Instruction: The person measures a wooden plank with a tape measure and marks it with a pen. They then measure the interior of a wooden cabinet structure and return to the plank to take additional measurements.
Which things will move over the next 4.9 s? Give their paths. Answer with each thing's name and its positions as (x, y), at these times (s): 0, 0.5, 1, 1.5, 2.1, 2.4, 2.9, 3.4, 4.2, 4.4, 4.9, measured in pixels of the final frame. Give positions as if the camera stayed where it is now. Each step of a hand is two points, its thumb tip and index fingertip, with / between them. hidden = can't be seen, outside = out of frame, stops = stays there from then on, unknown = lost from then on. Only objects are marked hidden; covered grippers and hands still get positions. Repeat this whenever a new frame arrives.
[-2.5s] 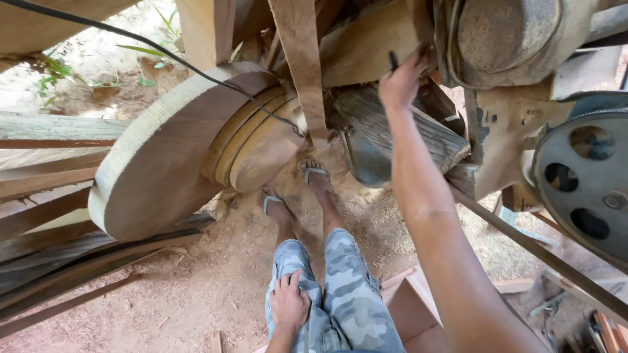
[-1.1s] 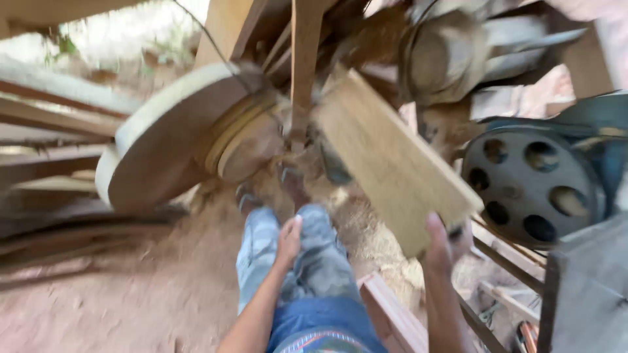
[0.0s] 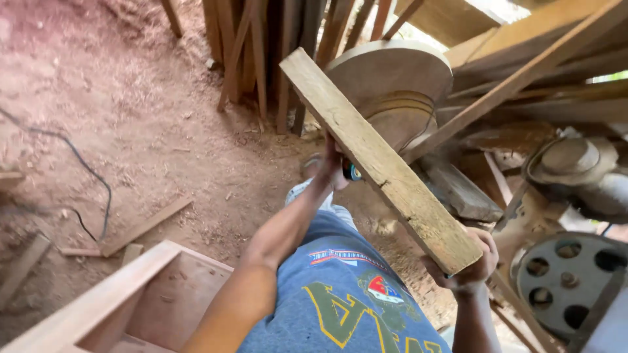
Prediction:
short rough wooden plank: (378, 160) (249, 97) (120, 61) (61, 66) outside outside outside outside outside outside outside
green and black tape measure with yellow blade: (351, 172) (214, 132) (94, 134) (49, 130) outside outside outside outside outside outside outside
left hand: (325, 130)/(360, 131) (176, 117)/(204, 95) (53, 116)/(76, 112) (6, 117)/(36, 120) outside outside outside outside outside outside outside
right hand: (425, 255)/(463, 235) (319, 155)/(329, 128) (177, 52)/(181, 28) outside outside outside outside outside outside outside outside

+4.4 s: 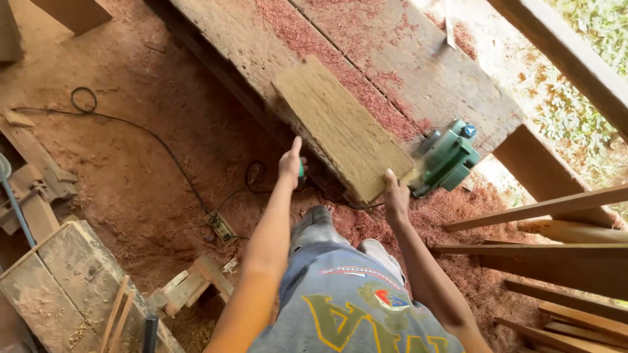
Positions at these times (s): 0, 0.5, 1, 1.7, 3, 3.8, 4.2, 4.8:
short rough wooden plank: (343, 128) (306, 90) (308, 95) stops
green and black tape measure with yellow blade: (301, 171) (263, 240) (307, 166) (315, 202) (322, 135) (390, 204) stops
pen with black cap: (427, 207) (366, 150) (380, 195) (328, 196) (391, 337) (387, 352) (383, 339) (380, 336)
left hand: (299, 139)/(304, 154) (271, 217)/(269, 226) (322, 155)/(314, 158) (320, 206)/(312, 187) (319, 121)/(329, 131) (383, 187)/(386, 192) stops
right hand: (389, 172)/(380, 179) (352, 151)/(355, 155) (371, 187)/(363, 189) (315, 199)/(316, 204) (387, 325)/(378, 326) (385, 343)/(379, 342) (378, 342)/(370, 342) (378, 329)/(369, 328)

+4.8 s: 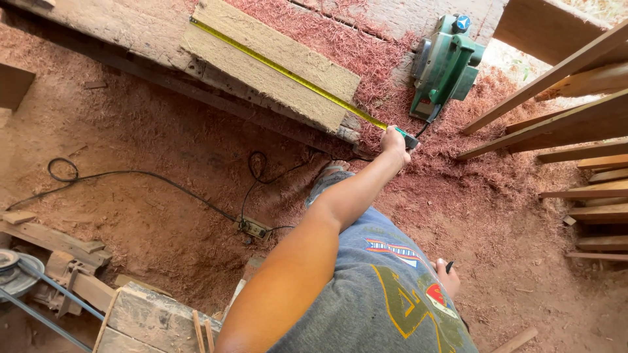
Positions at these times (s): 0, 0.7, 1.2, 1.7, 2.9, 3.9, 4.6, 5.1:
green and black tape measure with yellow blade: (407, 139) (420, 126) (425, 122) (429, 114) (426, 127) (406, 152) (396, 146) (462, 201)
pen with black cap: (448, 267) (445, 273) (448, 271) (447, 273) (430, 277) (430, 272) (437, 286) (482, 334)
left hand: (393, 127)/(397, 129) (403, 116)/(409, 116) (408, 111)/(413, 109) (415, 103)/(424, 106) (411, 123)/(421, 128) (390, 140)/(396, 144) (386, 130)/(389, 133) (461, 182)/(465, 183)
right hand: (443, 261)/(434, 264) (437, 266)/(429, 268) (443, 270)/(435, 272) (441, 264)/(434, 264) (423, 270)/(415, 272) (423, 263)/(419, 263) (432, 276)/(428, 275) (477, 324)/(472, 323)

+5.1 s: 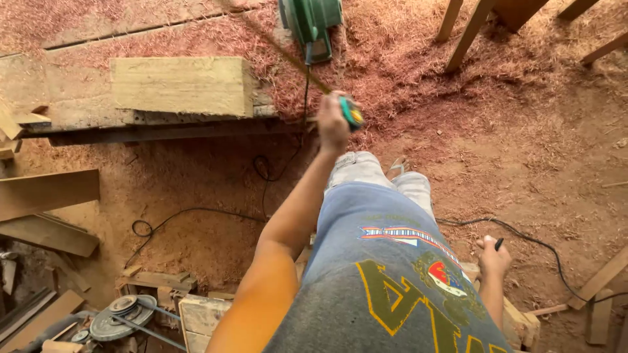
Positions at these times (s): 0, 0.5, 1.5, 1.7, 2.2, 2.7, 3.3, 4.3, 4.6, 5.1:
green and black tape measure with yellow blade: (350, 114) (458, 200) outside outside outside outside outside outside outside outside
pen with black cap: (498, 245) (524, 246) outside outside outside hidden hidden hidden hidden hidden
left hand: (335, 95)/(345, 95) (464, 201)/(461, 198) outside outside outside outside outside outside outside outside
right hand: (488, 236)/(484, 237) (532, 234)/(528, 226) outside outside outside outside outside outside outside outside

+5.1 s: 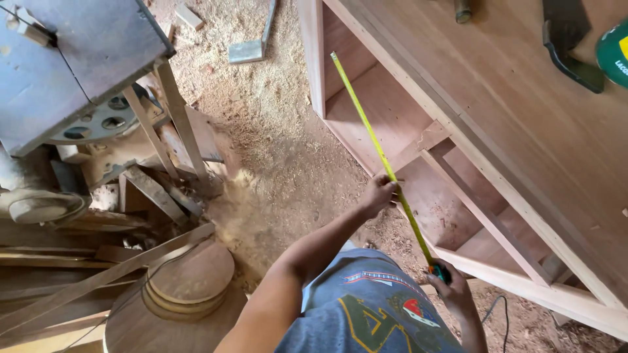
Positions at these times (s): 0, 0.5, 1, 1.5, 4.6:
green and black tape measure with yellow blade: (441, 274) (520, 335) (533, 333) (522, 323) outside
left hand: (394, 182)/(399, 184) (387, 114)/(389, 113) (394, 112)/(396, 110) (398, 106)/(400, 106) (474, 189)/(454, 174)
right hand: (429, 277)/(432, 263) (496, 318)/(511, 302) (509, 332)/(507, 319) (507, 320)/(528, 305) outside

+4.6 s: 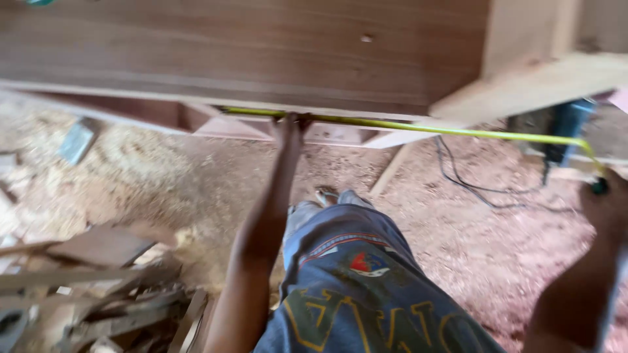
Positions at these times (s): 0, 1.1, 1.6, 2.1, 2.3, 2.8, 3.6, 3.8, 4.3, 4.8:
green and black tape measure with yellow blade: (599, 184) (573, 188) (576, 189) (570, 220) (520, 237) (272, 240) (257, 350) outside outside (206, 327)
pen with black cap: hidden hidden hidden hidden hidden hidden (263, 230) (243, 215) (178, 224) (154, 271)
left hand: (294, 113)/(275, 113) (295, 111)/(284, 105) (292, 117)/(290, 113) (304, 131)/(307, 141) (304, 170)/(309, 174) (252, 226)/(260, 225) (236, 351)/(243, 340) outside/(269, 348) outside/(238, 349) (210, 337)/(205, 332)
right hand: (588, 185)/(601, 176) (550, 190)/(563, 180) (555, 189)/(572, 176) (547, 220)/(560, 213) (502, 240)/(510, 238) (269, 258)/(266, 235) (263, 238)/(262, 231) (247, 220)/(240, 215) (180, 227)/(185, 221) (154, 273)/(154, 269)

